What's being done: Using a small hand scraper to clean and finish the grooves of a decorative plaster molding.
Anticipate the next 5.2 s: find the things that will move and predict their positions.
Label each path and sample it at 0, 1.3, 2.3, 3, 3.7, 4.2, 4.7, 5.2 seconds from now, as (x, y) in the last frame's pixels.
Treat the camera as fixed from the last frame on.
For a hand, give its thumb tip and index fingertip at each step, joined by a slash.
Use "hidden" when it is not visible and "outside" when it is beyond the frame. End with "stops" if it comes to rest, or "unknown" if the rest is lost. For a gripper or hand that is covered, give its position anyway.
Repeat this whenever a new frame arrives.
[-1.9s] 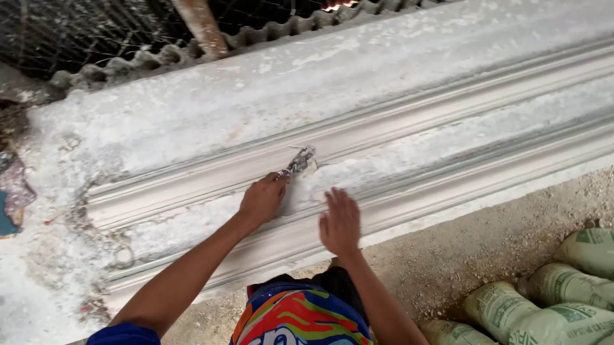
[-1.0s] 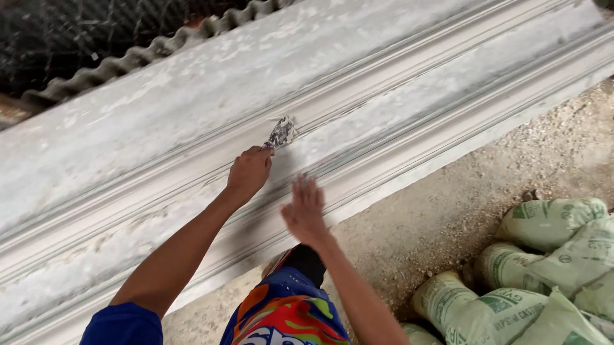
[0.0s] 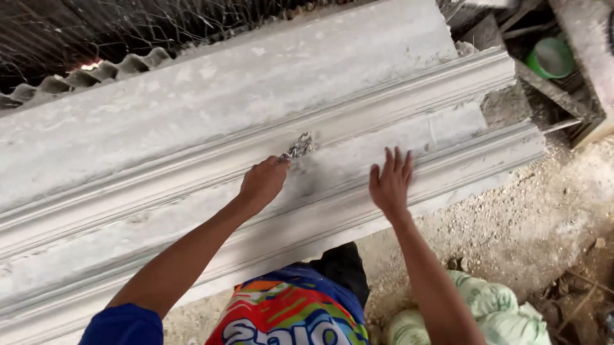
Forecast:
small plaster-crusted hand scraper: (294, 151) (491, 86) (452, 29) (445, 36) (456, 25) (396, 111) (279, 298) outside
left hand: (284, 172)/(285, 168) (486, 106)/(482, 107) (436, 33)/(438, 42) (439, 35)/(436, 36) (450, 12)/(445, 23) (391, 127)/(386, 129) (297, 315)/(291, 313) outside
right hand: (373, 169)/(386, 148) (455, 146)/(455, 127) (465, 132)/(467, 116) (465, 132)/(469, 115) (465, 132)/(471, 114) (462, 129)/(468, 115) (420, 154)/(419, 140) (197, 340)/(183, 334)

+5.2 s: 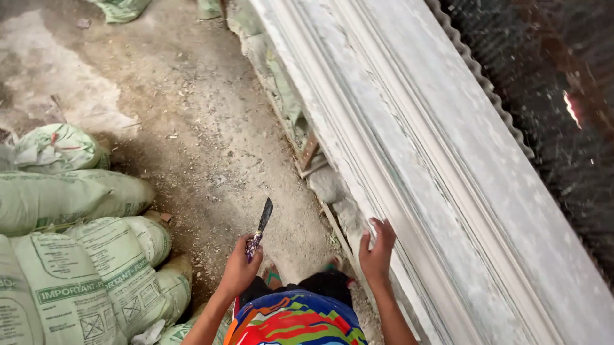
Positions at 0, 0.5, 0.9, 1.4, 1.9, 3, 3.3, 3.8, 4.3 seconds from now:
small plaster-crusted hand scraper: (261, 227) (253, 142) (258, 67) outside outside outside outside outside (267, 8)
left hand: (260, 250)/(255, 238) (259, 157)/(251, 153) (260, 83)/(253, 71) (261, 20)/outside outside outside outside outside (248, 1)/(255, 7)
right hand: (367, 233)/(370, 221) (318, 135)/(317, 128) (305, 61)/(303, 51) (271, 1)/outside outside outside outside (276, 12)/(289, 0) (275, 42)/(291, 48)

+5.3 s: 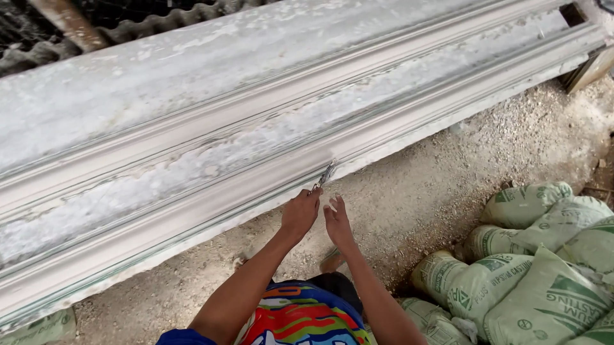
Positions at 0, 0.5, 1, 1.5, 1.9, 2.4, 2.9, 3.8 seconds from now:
small plaster-crusted hand scraper: (322, 178) (406, 140) (426, 130) (473, 109) (507, 92) (549, 73) (557, 68) (611, 43)
left hand: (316, 198)/(319, 191) (402, 157)/(402, 153) (420, 148)/(420, 143) (469, 124)/(468, 119) (506, 108)/(503, 104) (548, 86)/(543, 85) (557, 82)/(554, 78) outside/(609, 52)
right hand: (327, 205)/(339, 196) (415, 166)/(419, 158) (441, 143)/(445, 139) (482, 123)/(480, 124) (521, 102)/(513, 102) (554, 93)/(538, 98) (571, 80)/(547, 86) (587, 68)/(568, 72)

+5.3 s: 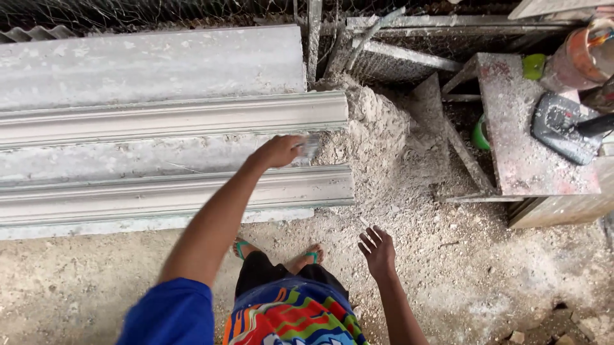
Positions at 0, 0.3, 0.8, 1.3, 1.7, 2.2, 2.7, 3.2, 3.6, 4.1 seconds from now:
small plaster-crusted hand scraper: (303, 149) (243, 148) (131, 300) outside outside outside outside outside outside outside
left hand: (303, 148)/(305, 142) (232, 155)/(245, 142) (141, 312)/(138, 311) outside outside outside outside outside outside outside
right hand: (384, 231)/(375, 226) (382, 221)/(372, 213) (206, 248)/(217, 256) outside outside outside outside outside outside outside

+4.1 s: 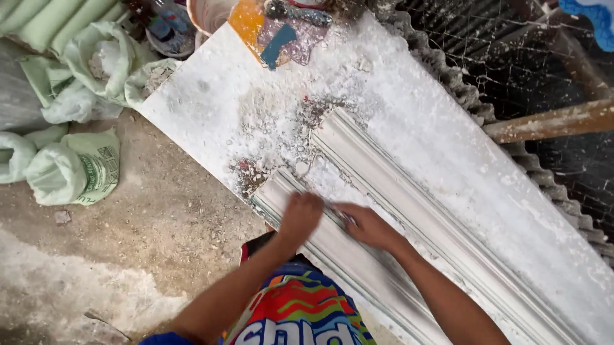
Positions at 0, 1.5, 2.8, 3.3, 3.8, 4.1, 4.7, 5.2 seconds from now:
small plaster-crusted hand scraper: (336, 211) (304, 181) (382, 249) (463, 320) outside outside outside outside
left hand: (313, 209)/(318, 206) (299, 171)/(309, 178) (376, 247)/(381, 246) (464, 325)/(458, 311) outside outside outside outside
right hand: (347, 222)/(330, 207) (428, 322)/outside (435, 326)/outside outside outside outside outside outside

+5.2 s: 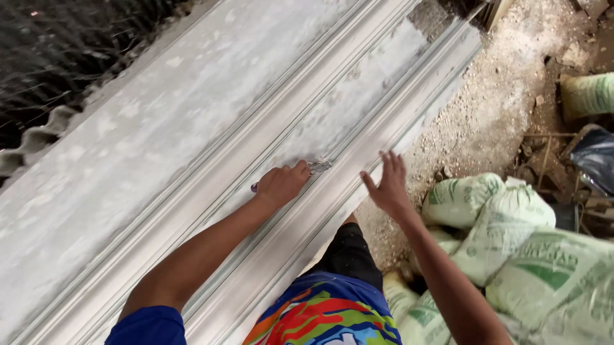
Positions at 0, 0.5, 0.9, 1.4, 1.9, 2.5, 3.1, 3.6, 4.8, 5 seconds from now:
small plaster-crusted hand scraper: (309, 169) (415, 57) (432, 23) (391, 55) (311, 281) outside outside outside outside outside
left hand: (295, 178)/(301, 176) (403, 61)/(404, 65) (436, 15)/(437, 24) (385, 42)/(369, 49) (322, 298)/(315, 277) outside outside outside outside outside
right hand: (359, 175)/(380, 153) (443, 82)/(468, 39) (444, 74)/(467, 40) (453, 75)/(467, 46) (336, 190)/(323, 180) outside outside outside outside outside

